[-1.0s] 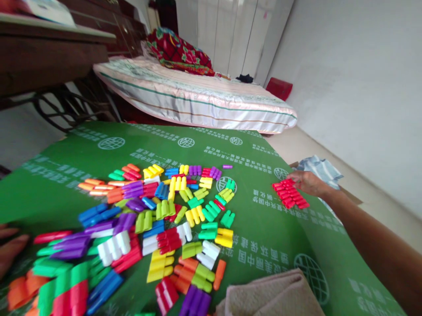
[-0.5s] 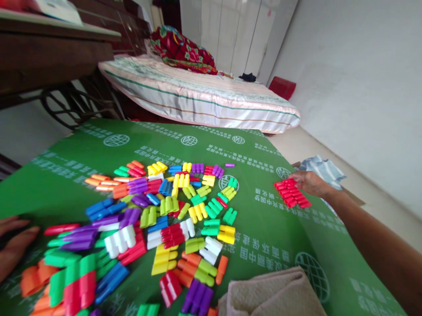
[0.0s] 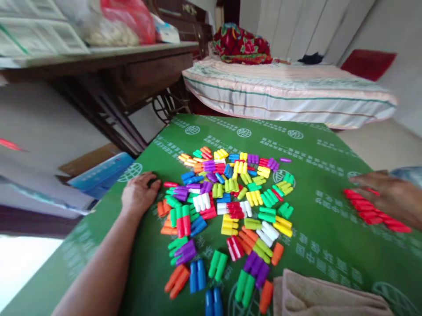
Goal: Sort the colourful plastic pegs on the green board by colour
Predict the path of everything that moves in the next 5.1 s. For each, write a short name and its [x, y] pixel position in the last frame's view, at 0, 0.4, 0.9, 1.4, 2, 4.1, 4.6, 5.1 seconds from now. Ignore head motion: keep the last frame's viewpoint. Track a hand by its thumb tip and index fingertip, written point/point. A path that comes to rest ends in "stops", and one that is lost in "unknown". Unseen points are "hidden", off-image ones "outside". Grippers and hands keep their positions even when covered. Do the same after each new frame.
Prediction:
red triple peg: [183, 226] [183, 226] [185, 225] [200, 211] [313, 212] [374, 198] hidden hidden
left hand: [158, 181]/[157, 179] [159, 184]/[159, 180] [157, 180]/[161, 179] [191, 202]/[199, 190] [203, 198]/[203, 186] unknown

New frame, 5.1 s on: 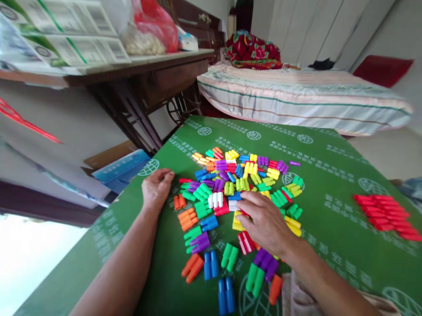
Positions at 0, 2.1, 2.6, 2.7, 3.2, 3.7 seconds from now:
red peg block: [222, 209] [397, 217] [396, 217] [396, 217] hidden hidden
right hand: [239, 213]/[234, 212] [397, 222]/[405, 217] unknown

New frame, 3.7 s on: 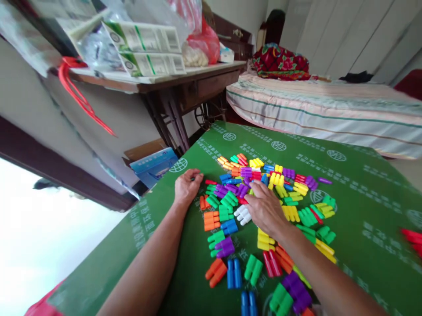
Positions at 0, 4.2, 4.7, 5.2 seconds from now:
right hand: [248, 203]/[244, 203] [421, 230]/outside [415, 236]/[418, 236] [303, 231]/[299, 221]

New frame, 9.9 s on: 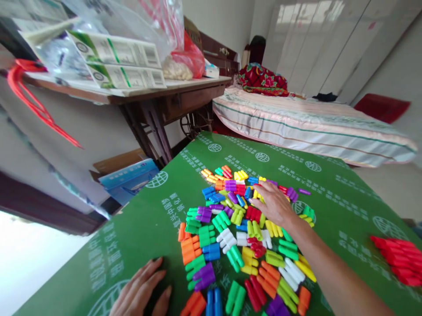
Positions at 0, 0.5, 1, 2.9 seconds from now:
red double peg: [241, 190] [239, 190] [249, 207] hidden
red and orange peg piece: [227, 171] [227, 171] [227, 171] [228, 203]
right hand: [252, 201]/[253, 190] [242, 198]/[239, 190] [250, 221]/[245, 214] [231, 207]/[227, 200]

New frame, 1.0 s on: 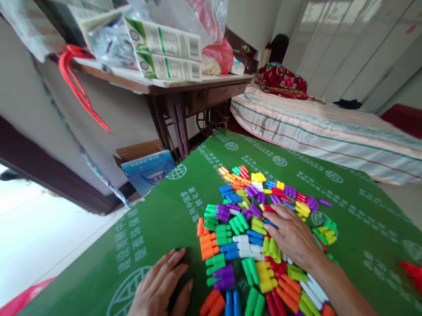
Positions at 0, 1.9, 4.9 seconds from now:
red and orange peg piece: [244, 172] [247, 202] [251, 225]
right hand: [268, 223]/[262, 215] [251, 206]/[246, 199] outside

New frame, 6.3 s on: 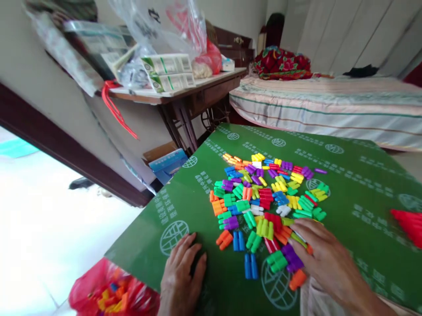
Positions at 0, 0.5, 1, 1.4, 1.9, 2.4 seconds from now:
orange double peg: [224, 240] [224, 240] [227, 237] [229, 237] [226, 244] [231, 246]
left hand: [203, 257]/[200, 248] [215, 258]/[212, 239] [230, 256]/[230, 238] [231, 258]/[231, 238] [230, 277]/[229, 255] [231, 279]/[231, 260]
right hand: [292, 238]/[288, 230] [270, 241]/[266, 231] [287, 249]/[282, 235] [307, 245]/[300, 233] [335, 261]/[325, 249] [321, 257]/[310, 246]

